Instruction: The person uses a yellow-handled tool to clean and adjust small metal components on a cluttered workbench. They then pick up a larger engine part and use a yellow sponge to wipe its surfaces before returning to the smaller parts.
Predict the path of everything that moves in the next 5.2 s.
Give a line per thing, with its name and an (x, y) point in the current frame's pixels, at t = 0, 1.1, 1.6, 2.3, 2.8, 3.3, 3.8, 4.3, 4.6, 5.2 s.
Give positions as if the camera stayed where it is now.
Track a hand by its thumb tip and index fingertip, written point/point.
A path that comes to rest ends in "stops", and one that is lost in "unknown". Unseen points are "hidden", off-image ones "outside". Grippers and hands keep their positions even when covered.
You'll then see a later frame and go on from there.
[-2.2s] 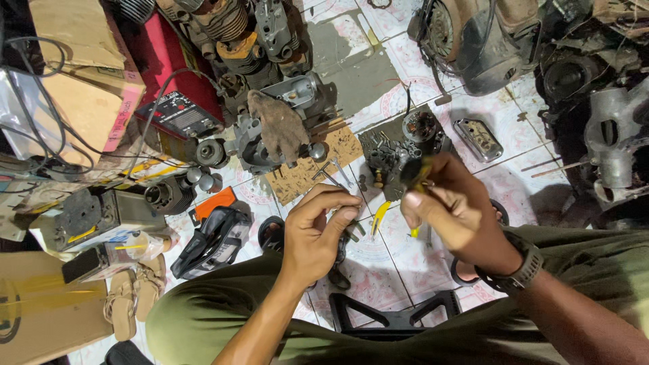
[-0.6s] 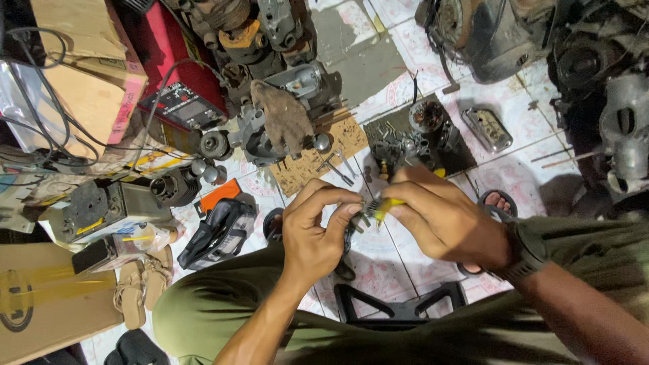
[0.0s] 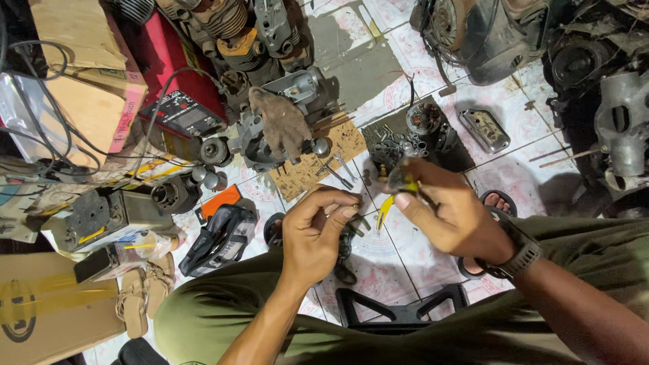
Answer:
yellow-handled wire brush: (406, 187) (402, 204) (403, 197) (437, 174) (478, 134) (486, 135) (495, 136) (502, 138) (501, 137) (499, 133)
small brass carburetor jet: (360, 206) (376, 204) (377, 207) (406, 176) (455, 141) (458, 138) (466, 138) stops
left hand: (351, 205)/(352, 201) (366, 196)/(373, 218) (364, 196)/(372, 224) (394, 186)/(391, 195) (391, 160)/(379, 161) (398, 157)/(374, 145) (395, 153)/(373, 140) (399, 170)/(398, 165) (390, 166)/(387, 156) (394, 147)/(375, 137)
right hand: (401, 194)/(396, 192) (391, 205)/(388, 201) (383, 206)/(385, 207) (417, 175)/(425, 187) (469, 137)/(472, 154) (467, 140)/(464, 134) (475, 140)/(470, 140) (479, 141)/(475, 140) (479, 142)/(475, 140) (477, 137)/(473, 136)

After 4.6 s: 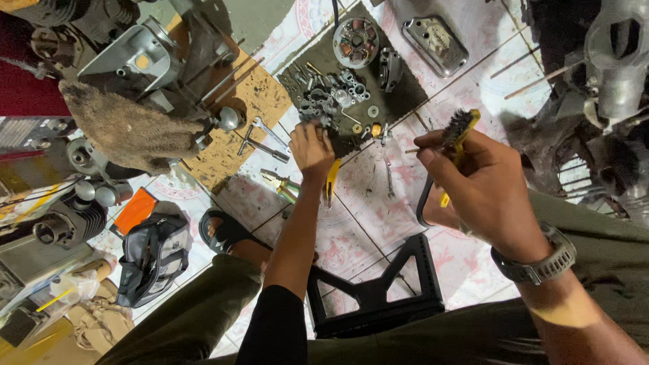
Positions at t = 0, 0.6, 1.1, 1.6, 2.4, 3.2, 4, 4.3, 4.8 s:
yellow-handled wire brush: (457, 142) (454, 139) (488, 286) outside outside outside outside outside outside
small brass carburetor jet: (413, 151) (409, 147) (403, 221) (369, 333) outside outside outside outside outside
silver carburetor body: (316, 107) (311, 105) (282, 163) (267, 355) outside outside outside outside outside
left hand: (320, 134)/(314, 122) (319, 110)/(292, 97) (267, 163)/(256, 129) outside/(223, 332) outside/(217, 353) outside/(226, 348) outside/(226, 334) outside/(231, 341) outside/(229, 338)
right hand: (426, 155)/(420, 146) (422, 150)/(415, 142) (416, 226)/(407, 216) (384, 342)/(386, 318) outside outside outside outside outside

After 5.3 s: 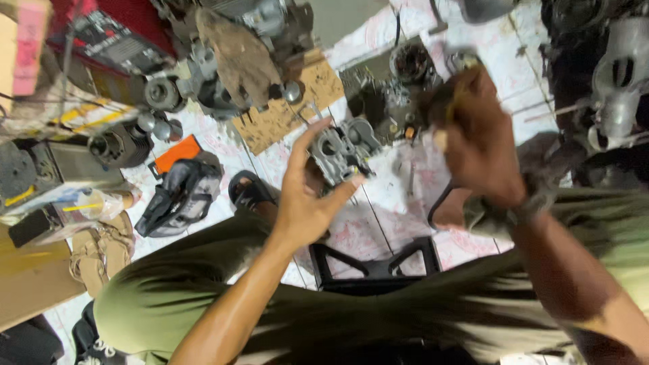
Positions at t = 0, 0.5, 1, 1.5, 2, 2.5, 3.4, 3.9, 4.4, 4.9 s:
yellow-handled wire brush: (448, 101) (397, 152) (389, 150) (378, 146) stops
silver carburetor body: (343, 152) (314, 133) (324, 125) (324, 130) (340, 157) (346, 170) stops
yellow and black screwdriver: (364, 108) (364, 108) (362, 78) outside (464, 105) (422, 166) (401, 174) (399, 178) (393, 177) (394, 172)
left hand: (359, 179)/(327, 123) (329, 154)/(296, 108) (333, 148)/(311, 106) (335, 154)/(311, 104) (347, 184)/(326, 122) (349, 192)/(333, 129) (346, 195)/(331, 132) (348, 196)/(333, 132) stops
right hand: (428, 115)/(421, 111) (396, 149)/(398, 147) (363, 139)/(365, 122) (370, 104)/(374, 92) (455, 120)/(489, 70) (437, 185)/(444, 150) (412, 190)/(404, 168) (409, 194)/(417, 172) (408, 203)/(412, 171) (407, 199)/(421, 167)

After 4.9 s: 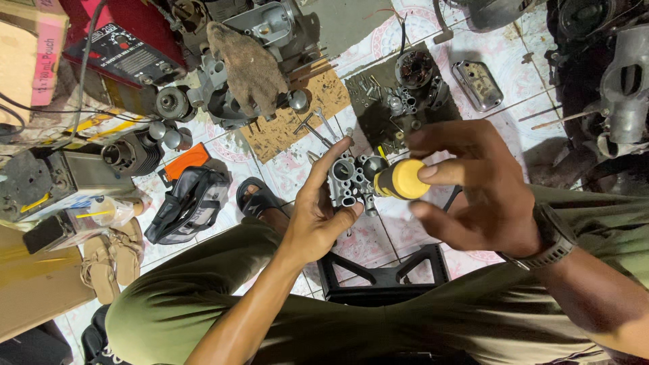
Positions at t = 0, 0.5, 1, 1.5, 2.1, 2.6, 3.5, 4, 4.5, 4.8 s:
right hand: (414, 206)/(427, 175) (414, 206)/(424, 178) (421, 202)/(417, 178) (409, 211)/(420, 175) (414, 213)/(423, 177) (426, 203)/(417, 184) (418, 211)/(424, 187) (427, 211)/(423, 193) (425, 208)/(418, 194) (419, 213)/(422, 190)

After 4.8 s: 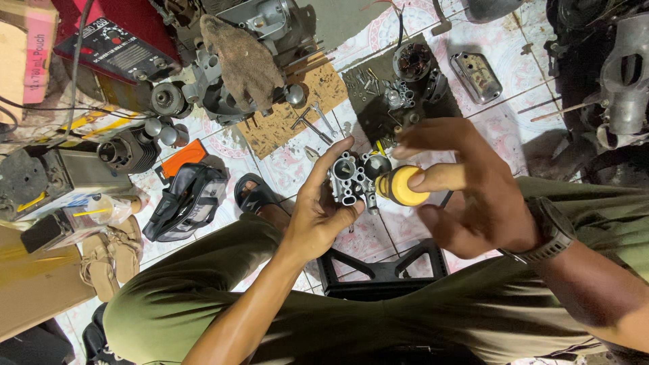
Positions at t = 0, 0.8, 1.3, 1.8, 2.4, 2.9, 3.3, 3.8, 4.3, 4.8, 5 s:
right hand: (416, 207)/(418, 184) (418, 204)/(417, 191) (406, 212)/(416, 190) (416, 203)/(415, 182) (402, 208)/(413, 180) (415, 201)/(411, 184) (412, 201)/(407, 185) (410, 205)/(409, 193) (403, 216)/(388, 179) (405, 196)/(401, 170) (404, 194)/(402, 171)

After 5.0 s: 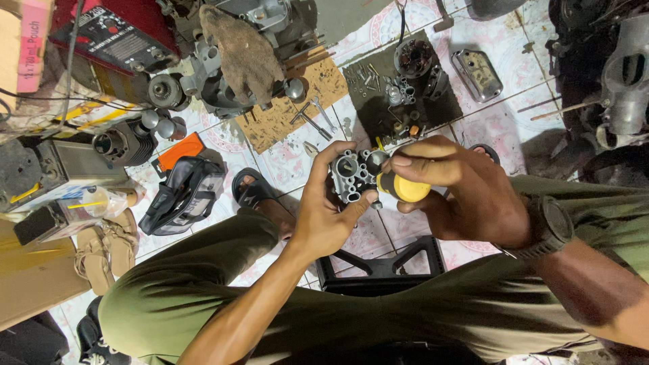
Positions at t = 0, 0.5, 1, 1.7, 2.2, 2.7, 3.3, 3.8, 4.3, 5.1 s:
silver carburetor body: (355, 175) (358, 179) (367, 182) (365, 185) (368, 178) (360, 171) (352, 161) (351, 156) (349, 154) (370, 116)
yellow and black screwdriver: (404, 185) (400, 191) (399, 191) (398, 197) (407, 192) (474, 102) (403, 146) (383, 179) stops
small silver wrench: hidden hidden hidden hidden hidden (417, 180) (417, 180) (417, 180) (409, 166) (398, 144)
left hand: (375, 193)/(352, 147) (373, 195)/(354, 152) (379, 203)/(364, 157) (376, 203)/(360, 158) (379, 194)/(360, 148) (375, 188)/(351, 145) (326, 139)/(337, 135) (339, 139)/(326, 128) (335, 138)/(328, 127) (366, 105)/(360, 115)
right hand: (406, 191)/(405, 167) (394, 210)/(394, 177) (395, 205)/(406, 186) (401, 193)/(416, 191) (404, 200)/(418, 192) (489, 85)/(496, 86) (393, 148)/(403, 149) (379, 180)/(390, 181) (393, 150)/(398, 148) (405, 147)/(407, 145)

